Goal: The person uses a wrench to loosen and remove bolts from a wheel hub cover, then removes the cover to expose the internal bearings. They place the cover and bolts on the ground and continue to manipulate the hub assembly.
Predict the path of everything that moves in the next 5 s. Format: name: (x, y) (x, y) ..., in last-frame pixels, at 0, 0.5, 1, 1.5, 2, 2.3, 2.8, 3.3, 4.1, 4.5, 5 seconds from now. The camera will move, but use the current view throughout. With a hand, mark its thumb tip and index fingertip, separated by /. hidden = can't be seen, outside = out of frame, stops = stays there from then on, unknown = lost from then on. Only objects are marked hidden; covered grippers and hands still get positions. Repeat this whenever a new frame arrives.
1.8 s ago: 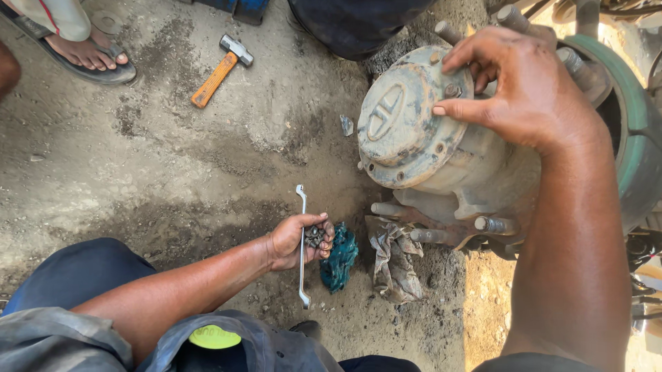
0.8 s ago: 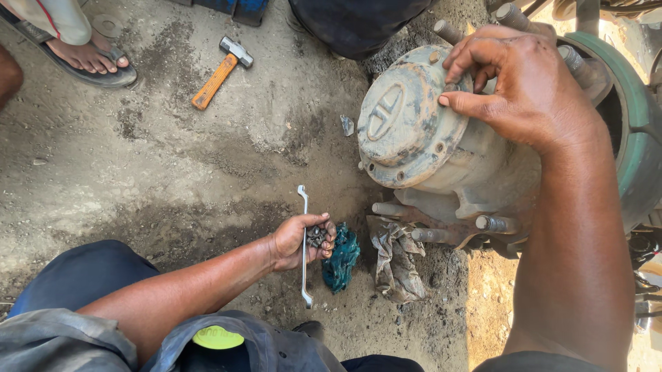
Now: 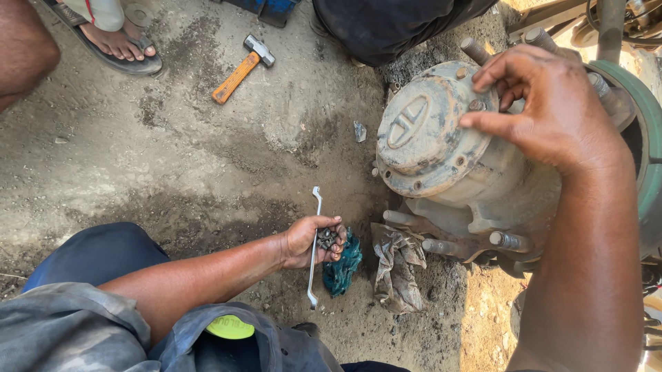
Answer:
silver ring wrench: (313, 248) (313, 248) (315, 247) (306, 222) (312, 223) (319, 224) (322, 226) (311, 219) (322, 223) (321, 214) (346, 190)
bunch of small dark bolts: (327, 238) (327, 238) (327, 238) (317, 224) (324, 224) (330, 227) (333, 230) (322, 213) (335, 214) (330, 207) hidden
small hex bolt: (476, 105) (475, 106) (468, 104) (461, 103) (463, 103) hidden hidden hidden hidden hidden hidden
left hand: (338, 218)/(338, 234) (338, 219)/(339, 237) (338, 217)/(338, 231) (340, 203)/(341, 212) (340, 203)/(338, 218) (344, 207)/(344, 220) (346, 210)/(347, 225) (332, 192)/(337, 208) (340, 190)/(356, 207) (339, 183)/(344, 198) (368, 166)/(375, 166)
right hand: (471, 122)/(485, 96) (471, 125)/(481, 94) (467, 124)/(484, 94) (446, 121)/(461, 90) (458, 121)/(464, 95) (462, 116)/(476, 90) (473, 101)/(483, 93) (480, 125)/(482, 128) (398, 198)/(386, 193) (451, 115)/(454, 107) (458, 80)/(457, 60)

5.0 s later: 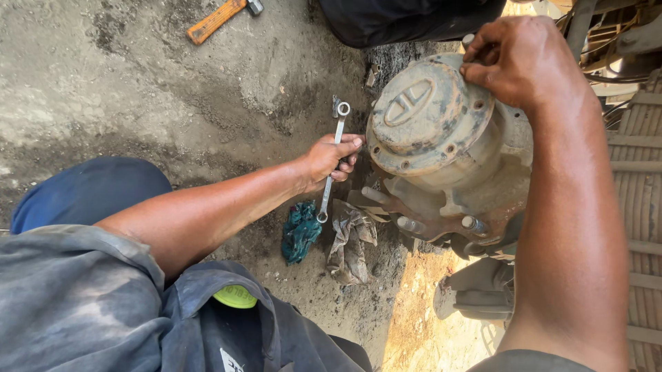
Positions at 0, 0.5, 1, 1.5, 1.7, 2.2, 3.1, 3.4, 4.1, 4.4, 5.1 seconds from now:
small hex bolt: (464, 66) (467, 60) hidden hidden hidden hidden (466, 54) (465, 51) hidden hidden hidden
right hand: (470, 72)/(473, 52) (476, 67)/(472, 47) (472, 66)/(476, 43) (471, 60)/(477, 39) (475, 54)/(475, 41) (470, 58)/(463, 43) (478, 58)/(470, 43) (471, 57)/(474, 40) (467, 56)/(458, 41) (468, 57)/(462, 46) (452, 57)/(449, 43)

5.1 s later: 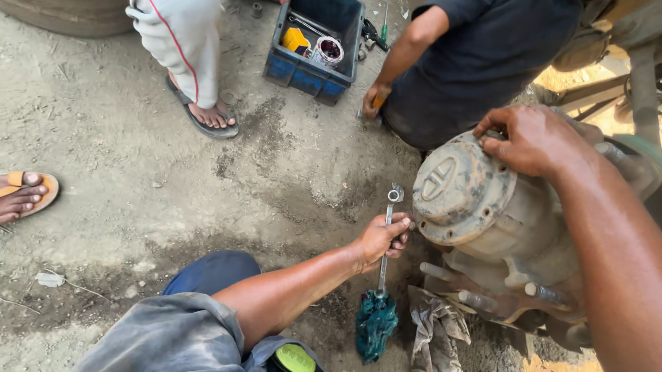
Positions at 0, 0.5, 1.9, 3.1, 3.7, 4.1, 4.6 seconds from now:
left hand: (412, 218)/(414, 223) (418, 213)/(413, 222) (424, 221)/(414, 231) stops

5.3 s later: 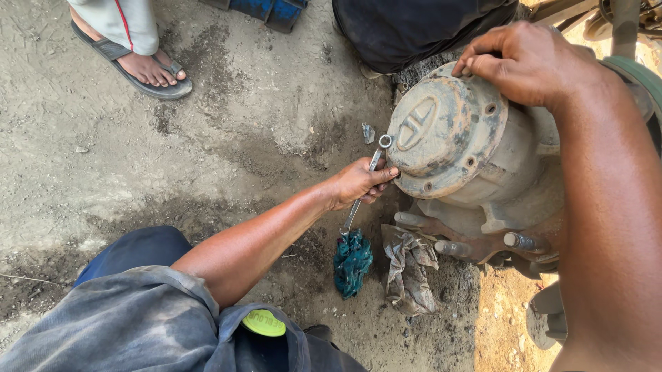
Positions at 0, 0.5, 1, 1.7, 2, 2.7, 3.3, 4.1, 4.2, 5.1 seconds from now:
silver ring wrench: (364, 187) (363, 187) (362, 187) (360, 187) (358, 186) (358, 182) (306, 131) (239, 80) (236, 71) (272, 88)
round metal hub cover: (443, 131) (443, 131) (443, 131) (443, 131) (443, 131) (443, 131) (355, 106) (296, 116) (291, 116) (337, 161)
small hex bolt: hidden hidden hidden hidden (453, 72) (460, 72) hidden hidden hidden (372, 209)
left hand: (396, 170)/(384, 181) (395, 170)/(384, 180) (393, 170)/(384, 179) (390, 170)/(383, 179) (390, 168)/(382, 176) (388, 166)/(380, 172) (305, 95)/(318, 112) (257, 78)/(284, 79) (269, 85)/(287, 88) (304, 93)/(311, 111)
right hand: (469, 68)/(463, 62) (464, 75)/(462, 62) (461, 73)/(466, 60) (456, 76)/(465, 56) (453, 70)/(452, 65) (459, 66)/(457, 67) (385, 72)/(391, 93) (300, 146)/(318, 130) (301, 160)/(314, 143) (367, 215)/(380, 209)

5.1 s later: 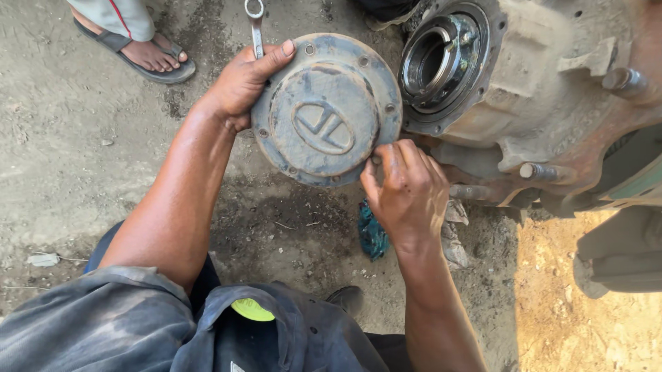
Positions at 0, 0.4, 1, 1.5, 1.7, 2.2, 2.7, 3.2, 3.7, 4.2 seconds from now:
silver ring wrench: (258, 46) (270, 46) (277, 49) (263, 60) (266, 64) (273, 79) (278, 78) (263, 76) (280, 87) (330, 197)
round metal hub cover: (326, 111) (315, 114) (310, 113) (301, 114) (301, 119) (311, 129) (309, 132) (301, 132) (303, 132) hidden
left hand: (290, 46)/(303, 66) (307, 59)/(309, 75) (314, 64)/(308, 79) (298, 72)/(295, 86) (300, 78)/(292, 96) (309, 84)/(306, 95) (312, 90)/(303, 105) (298, 87)/(292, 94) (306, 107)/(294, 116) (362, 215)/(355, 206)
right hand: (372, 167)/(384, 159) (362, 166)/(369, 160) (355, 156)/(359, 152) (342, 145)/(341, 146) (339, 151)/(341, 147) (340, 169)/(347, 164) (335, 170)/(343, 163) (328, 171)/(331, 167) (334, 175)/(330, 173) (392, 194)/(353, 213)

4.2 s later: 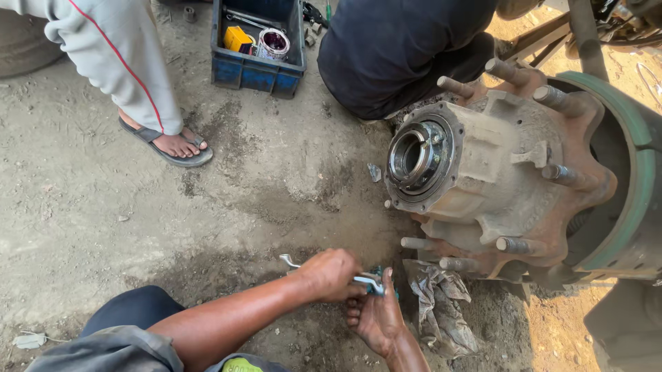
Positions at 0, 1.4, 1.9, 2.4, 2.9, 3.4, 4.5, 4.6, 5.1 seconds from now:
silver ring wrench: (331, 274) (312, 287) (318, 285) (307, 235) (291, 220) (297, 219) (290, 234) (290, 236) (299, 227)
round metal hub cover: hidden (320, 279) (325, 277) (330, 274) (333, 269) (336, 267) (337, 266) (339, 266) (320, 261)
bunch of small dark bolts: hidden hidden hidden (329, 278) (332, 275) (335, 272) (337, 269) (337, 270) (318, 263)
left hand: (362, 291)/(355, 283) (346, 291)/(332, 289) (342, 289)/(338, 285) (341, 231)/(337, 230) (309, 183)/(315, 193) (315, 183)/(325, 195) (327, 218)/(312, 230) (332, 227)/(322, 231) (322, 226)/(315, 233)
right hand: (390, 270)/(353, 290) (348, 302)/(336, 288) unknown

